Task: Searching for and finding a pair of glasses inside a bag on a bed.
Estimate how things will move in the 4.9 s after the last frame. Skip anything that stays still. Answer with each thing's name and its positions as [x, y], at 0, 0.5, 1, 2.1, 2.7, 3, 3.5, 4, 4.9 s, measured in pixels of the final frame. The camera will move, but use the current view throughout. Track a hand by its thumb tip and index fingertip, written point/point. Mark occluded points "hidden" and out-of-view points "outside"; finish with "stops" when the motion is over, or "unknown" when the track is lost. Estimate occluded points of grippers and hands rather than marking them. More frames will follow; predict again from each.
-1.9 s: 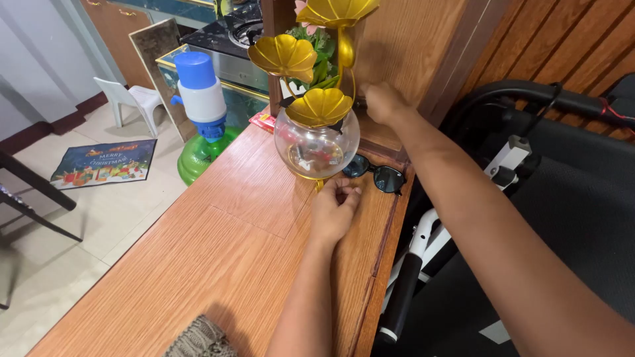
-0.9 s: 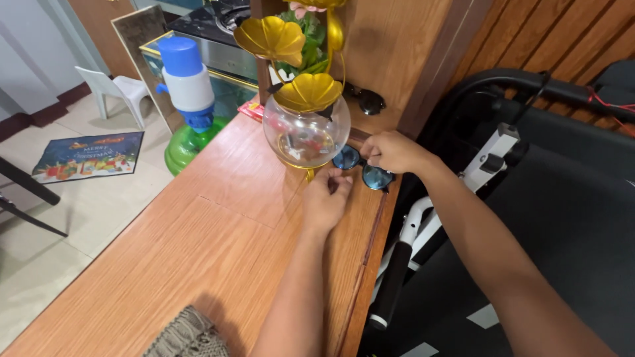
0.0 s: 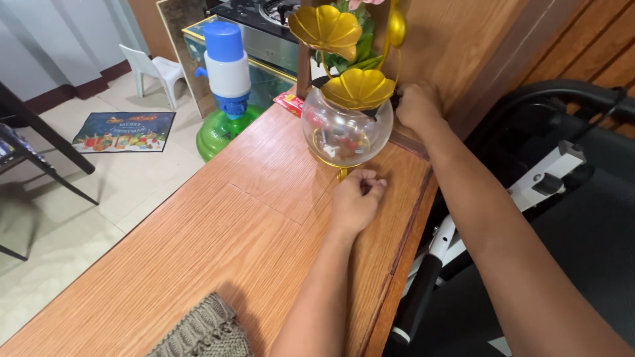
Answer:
left hand: [382, 182]/[372, 177] [401, 188]/[394, 180] outside outside outside outside unknown
right hand: [406, 102]/[399, 92] [457, 187]/[449, 180] outside outside unknown

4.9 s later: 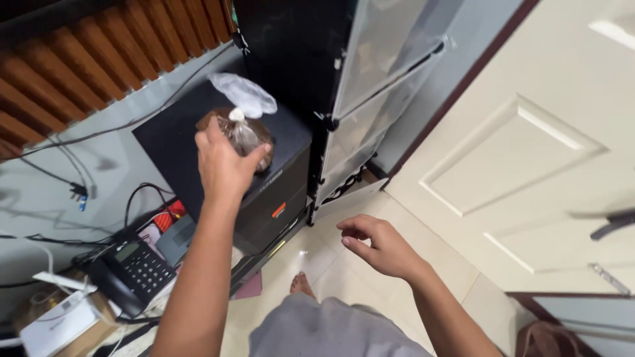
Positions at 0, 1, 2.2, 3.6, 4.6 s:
knotted plastic bag with brown contents: [239, 131] [450, 131] [522, 111] [557, 148] [479, 209]
large translucent shoe rack door: [392, 45] [392, 45] [342, 33] [446, 92] [350, 198]
smaller translucent shoe rack door: [369, 121] [369, 121] [369, 121] [379, 185] [345, 227]
left hand: [268, 148]/[212, 119] [428, 156]/[415, 154] [397, 69]/[401, 70] [457, 190]/[425, 180] [452, 248]/[416, 254]
right hand: [345, 238]/[340, 226] [407, 177]/[403, 161] [498, 134]/[489, 134] [509, 153]/[496, 150] [451, 212]/[438, 213]

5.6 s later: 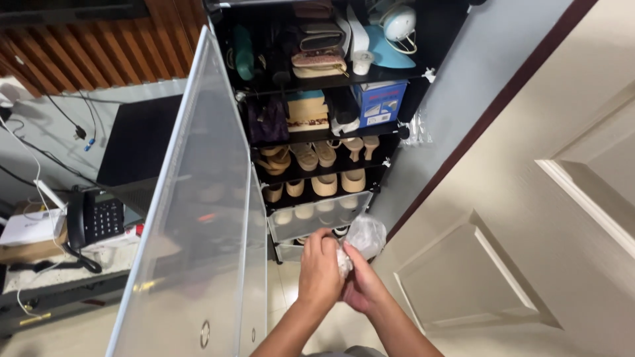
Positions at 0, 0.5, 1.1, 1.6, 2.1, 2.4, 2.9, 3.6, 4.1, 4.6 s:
knotted plastic bag with brown contents: [351, 253] [359, 189] [397, 41] [384, 42] [387, 55] stops
large translucent shoe rack door: [193, 228] [193, 228] [193, 228] [193, 228] [193, 228] [195, 243] [209, 255] [330, 192] [362, 123] [336, 102]
smaller translucent shoe rack door: [255, 278] [255, 278] [255, 278] [255, 278] [255, 278] [255, 278] [255, 278] [267, 245] [311, 221] [313, 186]
left hand: [340, 260]/[335, 245] [342, 241]/[331, 214] [321, 149]/[305, 124] [314, 198]/[295, 179] [304, 306]/[287, 290] outside outside outside/[273, 329] [372, 262]/[357, 232] [377, 176]/[359, 157]
right hand: [348, 247]/[329, 247] [375, 184]/[364, 181] [402, 23]/[403, 16] [383, 61]/[404, 16] [298, 266]/[289, 254] outside outside [334, 350]/[345, 297] [402, 224]/[414, 201] [416, 184]/[422, 165]

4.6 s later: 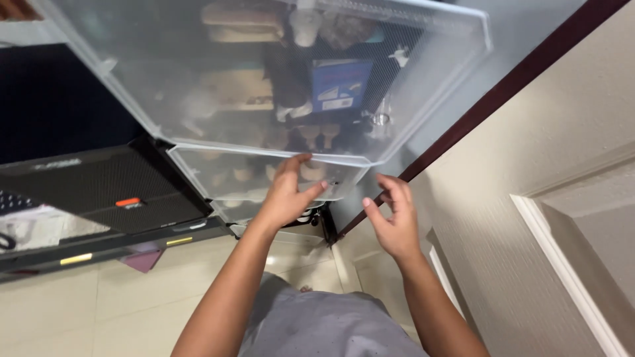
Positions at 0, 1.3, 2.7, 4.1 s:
smaller translucent shoe rack door: [258, 177] [275, 157] [275, 157] hidden
left hand: [323, 183]/[306, 154] [268, 316]/[280, 302] outside outside
right hand: [368, 200]/[380, 176] outside outside outside

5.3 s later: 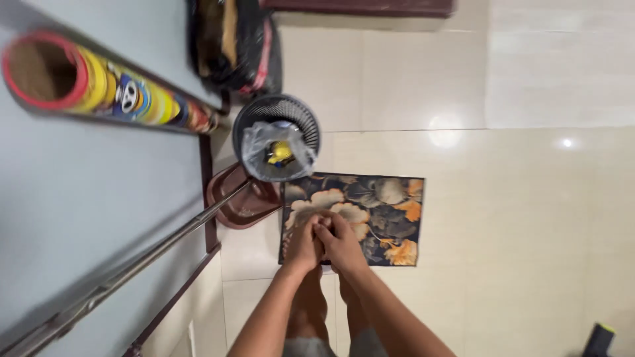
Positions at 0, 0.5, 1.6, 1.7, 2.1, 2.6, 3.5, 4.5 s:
left hand: [327, 226]/[324, 226] [560, 235]/[507, 229] outside outside outside outside outside outside
right hand: [321, 227]/[325, 213] [551, 246]/[522, 220] outside outside outside outside outside outside

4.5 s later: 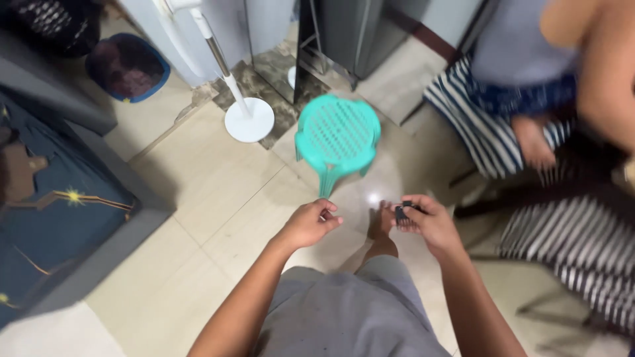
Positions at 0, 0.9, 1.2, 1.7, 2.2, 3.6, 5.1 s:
black hair clipper comb: [405, 214] [410, 5] outside outside hidden hidden hidden
left hand: [342, 220]/[334, 210] [370, 6]/[358, 13] outside outside unknown
right hand: [411, 206]/[406, 198] outside outside unknown

